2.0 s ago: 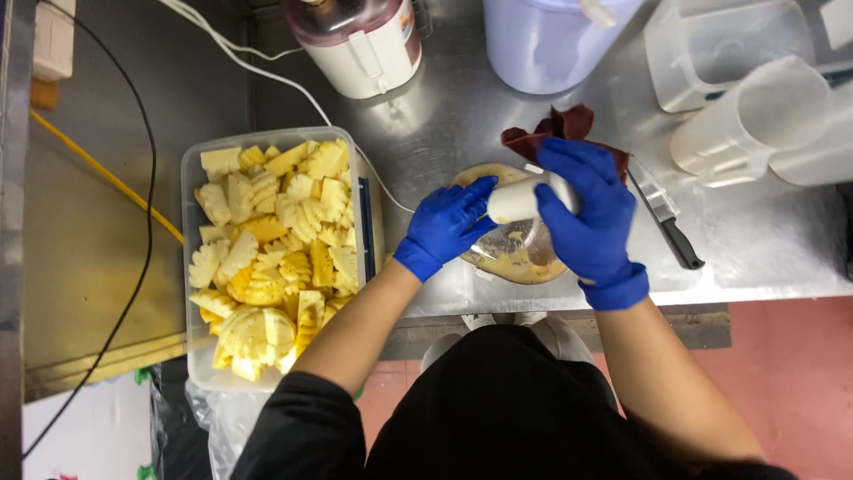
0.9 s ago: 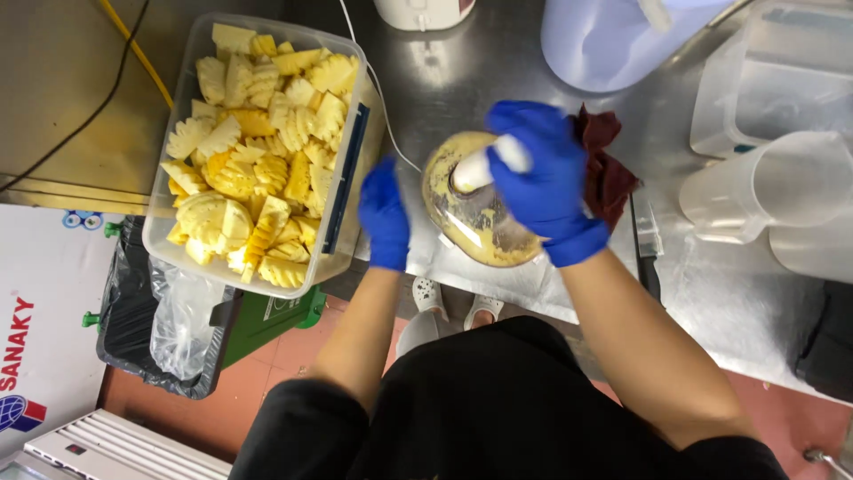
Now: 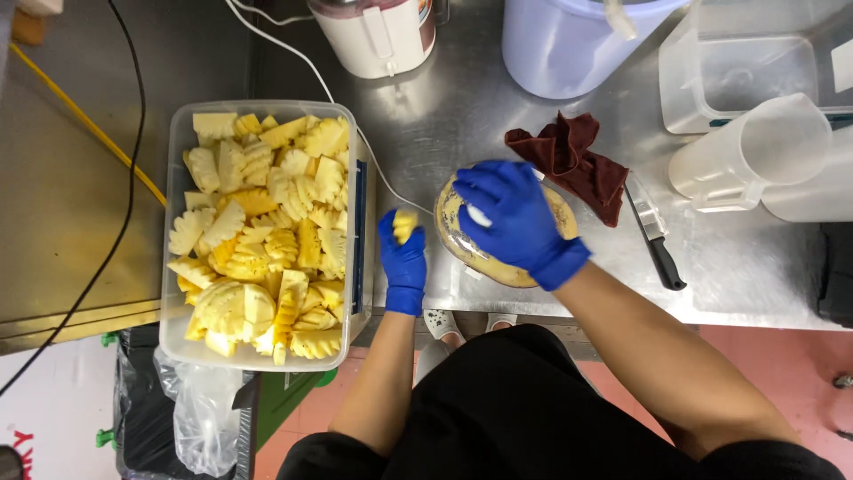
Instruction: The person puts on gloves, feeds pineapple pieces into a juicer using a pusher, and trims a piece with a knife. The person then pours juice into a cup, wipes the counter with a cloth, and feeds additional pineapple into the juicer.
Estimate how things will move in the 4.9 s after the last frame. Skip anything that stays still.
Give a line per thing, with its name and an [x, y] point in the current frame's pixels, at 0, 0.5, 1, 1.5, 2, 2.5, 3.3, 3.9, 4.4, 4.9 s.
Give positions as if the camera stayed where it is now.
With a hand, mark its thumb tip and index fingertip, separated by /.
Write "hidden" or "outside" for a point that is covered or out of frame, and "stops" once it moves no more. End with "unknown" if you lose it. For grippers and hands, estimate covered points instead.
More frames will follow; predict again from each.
white cylindrical juicer pusher: [480, 213] [609, 188] [556, 181] [473, 192] stops
small translucent measuring jug: [749, 155] [749, 155] [749, 155] [749, 155] [749, 155] [749, 155] [749, 155] outside [825, 211] [627, 332]
left hand: [422, 228]/[402, 210] [491, 219]/[505, 199] [501, 205]/[514, 175] [377, 247]/[388, 235] [441, 265]/[450, 260] [478, 274]/[463, 267] [551, 297]/[555, 292] [640, 280]/[642, 275] [722, 257]/[699, 250] [589, 371]/[589, 367]
right hand: [467, 213]/[462, 185] [651, 198]/[675, 170] [610, 198]/[632, 172] [467, 221]/[463, 203] [457, 211]/[447, 188] [659, 211]/[648, 195] [800, 195]/[775, 198] [779, 177]/[769, 178] [778, 299]/[770, 278] [627, 266]/[615, 246]

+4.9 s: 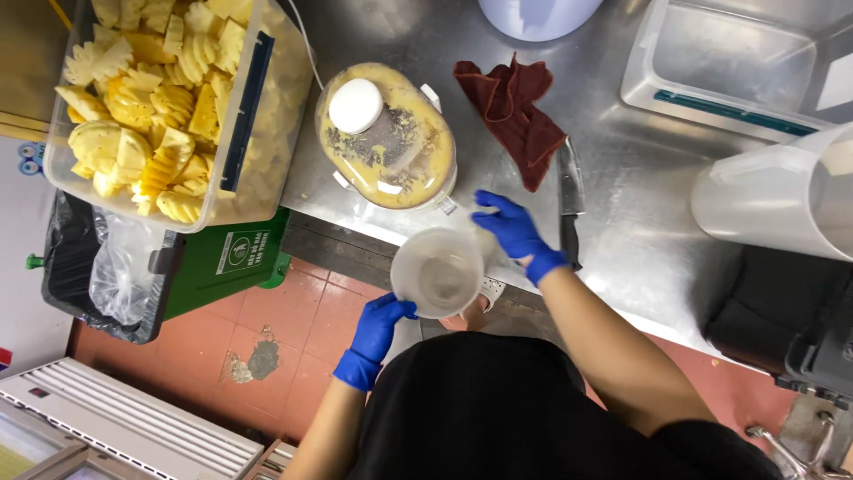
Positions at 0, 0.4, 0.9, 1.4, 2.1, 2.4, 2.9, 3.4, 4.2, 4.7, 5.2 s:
small translucent measuring jug: [437, 272] [358, 271] [351, 260] [375, 256] [424, 249] [511, 216] [540, 200] [507, 227] [226, 125] outside [367, 14]
clear juice collector cup: [444, 197] [433, 192] [439, 189] [447, 203] [495, 212] [553, 180] [636, 159] [590, 180] [461, 206] [404, 207] hidden
left hand: [408, 306]/[415, 304] [342, 311]/[348, 308] [329, 299]/[336, 293] [353, 292]/[354, 294] [448, 263]/[420, 261] [496, 250]/[484, 250] [520, 245]/[515, 234] [473, 272]/[475, 270] [206, 189]/[216, 177] [314, 21]/[321, 12] [297, 98]/[313, 93]
right hand: [482, 218]/[481, 197] [427, 209]/[427, 212] [436, 215]/[436, 220] [457, 232]/[458, 237] [514, 246]/[517, 249] [570, 232]/[578, 226] [645, 246]/[642, 231] [592, 251]/[594, 236] [453, 210]/[450, 202] [382, 207]/[380, 206] [378, 211]/[387, 209]

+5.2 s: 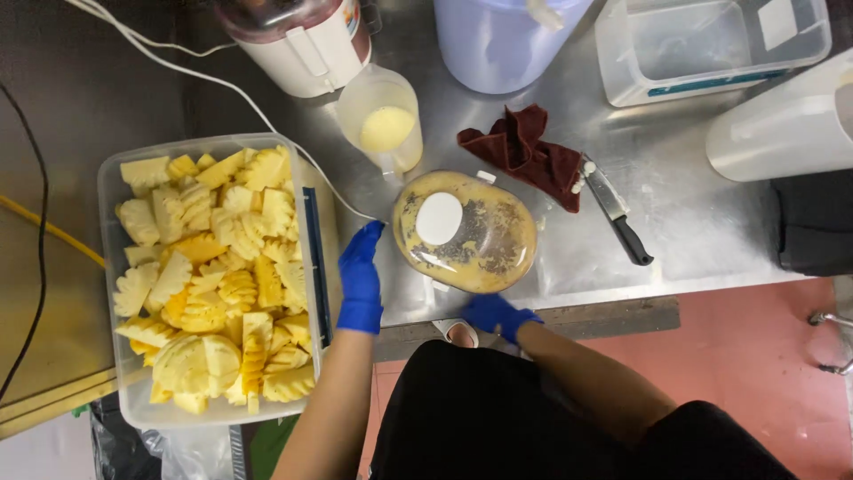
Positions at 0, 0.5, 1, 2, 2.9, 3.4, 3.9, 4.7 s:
black-handled knife: [614, 212] [610, 209] [622, 232] [561, 119] stops
dark red cloth: [525, 152] [525, 152] [525, 152] [546, 182] [534, 277] [591, 209] [573, 205] [577, 230]
left hand: [369, 237]/[375, 224] [398, 295]/[402, 285] [469, 313]/[475, 302] [487, 334]/[495, 325] [480, 326]/[487, 319] [478, 320]/[488, 314] [464, 323]/[477, 320] [409, 350]/[420, 343]
right hand: [459, 300]/[462, 294] [625, 238]/[626, 236] [658, 234]/[643, 240] [539, 183]/[524, 173] [528, 297]/[505, 298] [617, 205]/[617, 194] [561, 222]/[558, 195] [588, 228]/[588, 195]

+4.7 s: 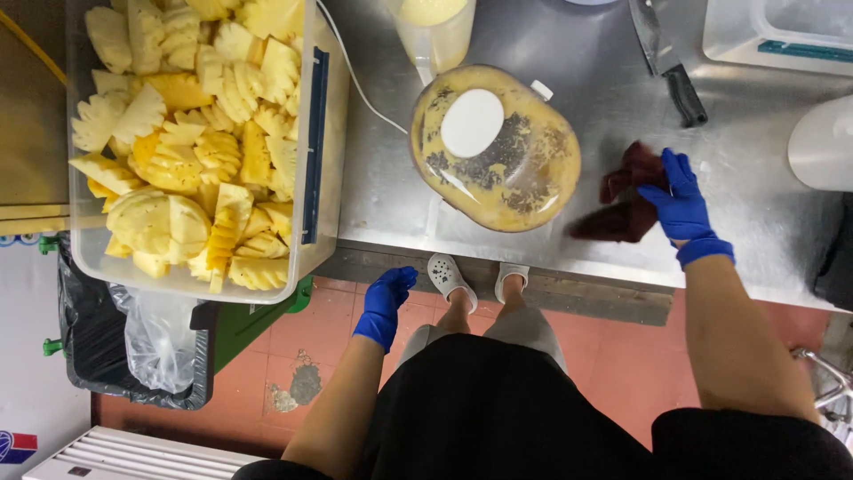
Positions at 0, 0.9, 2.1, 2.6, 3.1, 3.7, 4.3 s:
white cylindrical juicer pusher: [472, 123] [472, 123] [472, 123] [472, 123] [410, 126] [557, 122] [549, 87]
dark red cloth: [624, 197] [337, 139] [698, 221] stops
handful of golden pineapple slices: hidden hidden hidden hidden hidden [391, 90] [453, 115]
left hand: [397, 272]/[411, 268] [322, 318]/[338, 308] [433, 203]/[437, 203] [238, 247]/[209, 218] [201, 234]/[203, 198] [411, 122]/[376, 42] [463, 148]/[462, 91]
right hand: [635, 198]/[650, 161] [337, 179]/[324, 139] [519, 230]/[521, 210] [522, 161]/[519, 125] [375, 166]/[350, 114] [574, 145]/[621, 64] [572, 101]/[612, 11]

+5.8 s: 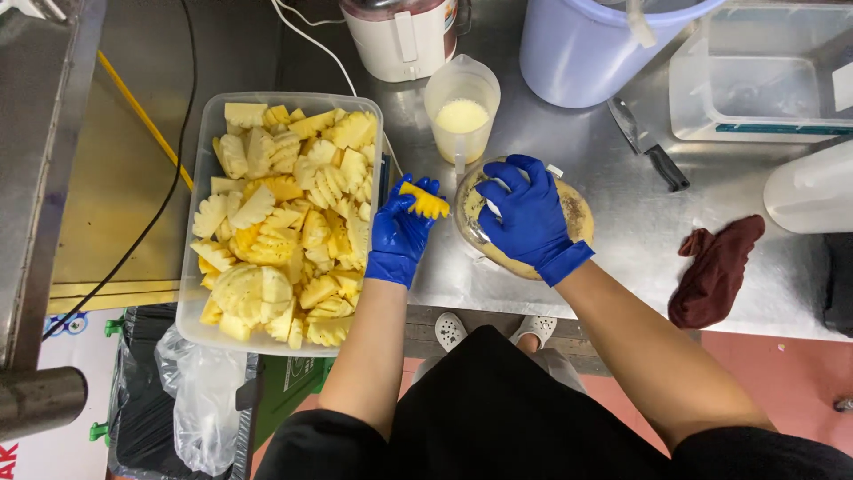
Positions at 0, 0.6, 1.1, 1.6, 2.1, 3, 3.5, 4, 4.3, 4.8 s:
white cylindrical juicer pusher: [496, 204] [505, 198] [504, 191] [479, 214] [529, 197] [491, 186] [509, 203] [568, 157] [523, 163] [492, 199]
handful of golden pineapple slices: [425, 201] [453, 181] hidden hidden hidden hidden hidden hidden hidden hidden
handful of pale pineapple pieces: hidden hidden hidden hidden [387, 175] [435, 188] [459, 175] [481, 192] [496, 203] hidden
left hand: [407, 200]/[408, 179] [455, 180]/[436, 156] [445, 212]/[441, 188] [308, 192]/[311, 162] [398, 182]/[386, 152] [409, 171]/[429, 164] [457, 178]/[444, 155] [529, 200]/[529, 176] [457, 175]/[451, 164] [364, 121]/[363, 99]
right hand: [484, 213]/[480, 189] [498, 205]/[492, 168] [502, 191]/[497, 153] [461, 223]/[453, 196] [532, 204]/[529, 165] [495, 192]/[484, 158] [509, 212]/[504, 174] [581, 150]/[595, 98] [527, 154]/[528, 104] [483, 199]/[474, 174]

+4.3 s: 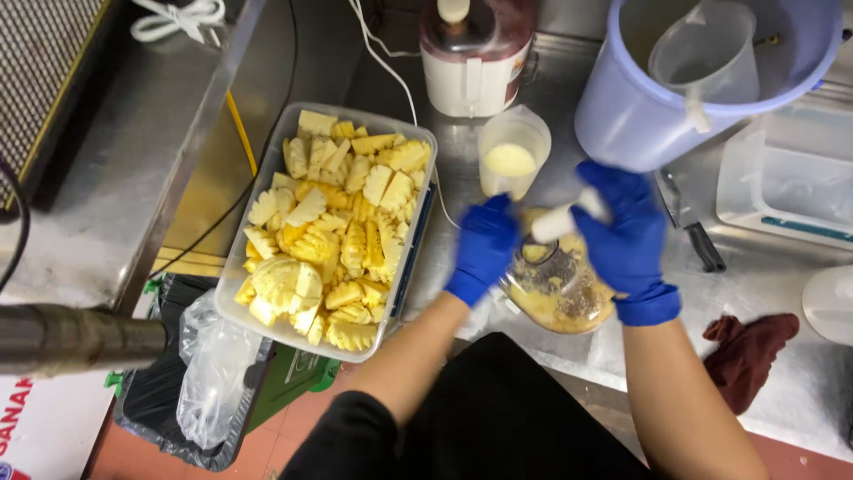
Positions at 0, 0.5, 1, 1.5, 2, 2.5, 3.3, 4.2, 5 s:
white cylindrical juicer pusher: [568, 217] [539, 242] [518, 246] [626, 225] [626, 250] [541, 240] [557, 226] [574, 225] [521, 246]
handful of pale pineapple slices: [409, 155] [405, 146] [400, 136] [538, 222] [556, 241] [494, 209] hidden [540, 245] hidden
left hand: [504, 217]/[499, 206] [425, 153]/[427, 134] [412, 146]/[401, 119] [534, 232]/[548, 209] [547, 241]/[566, 241] [489, 194]/[493, 178] [520, 211]/[516, 198] [486, 193]/[475, 187] [411, 203]/[405, 171]
right hand: [575, 211]/[583, 168] [525, 244]/[521, 219] [506, 251]/[501, 227] [635, 230]/[641, 196] [634, 256]/[640, 225] [533, 244]/[529, 214] [542, 228]/[550, 193] [575, 220]/[583, 185] [509, 249]/[509, 226]

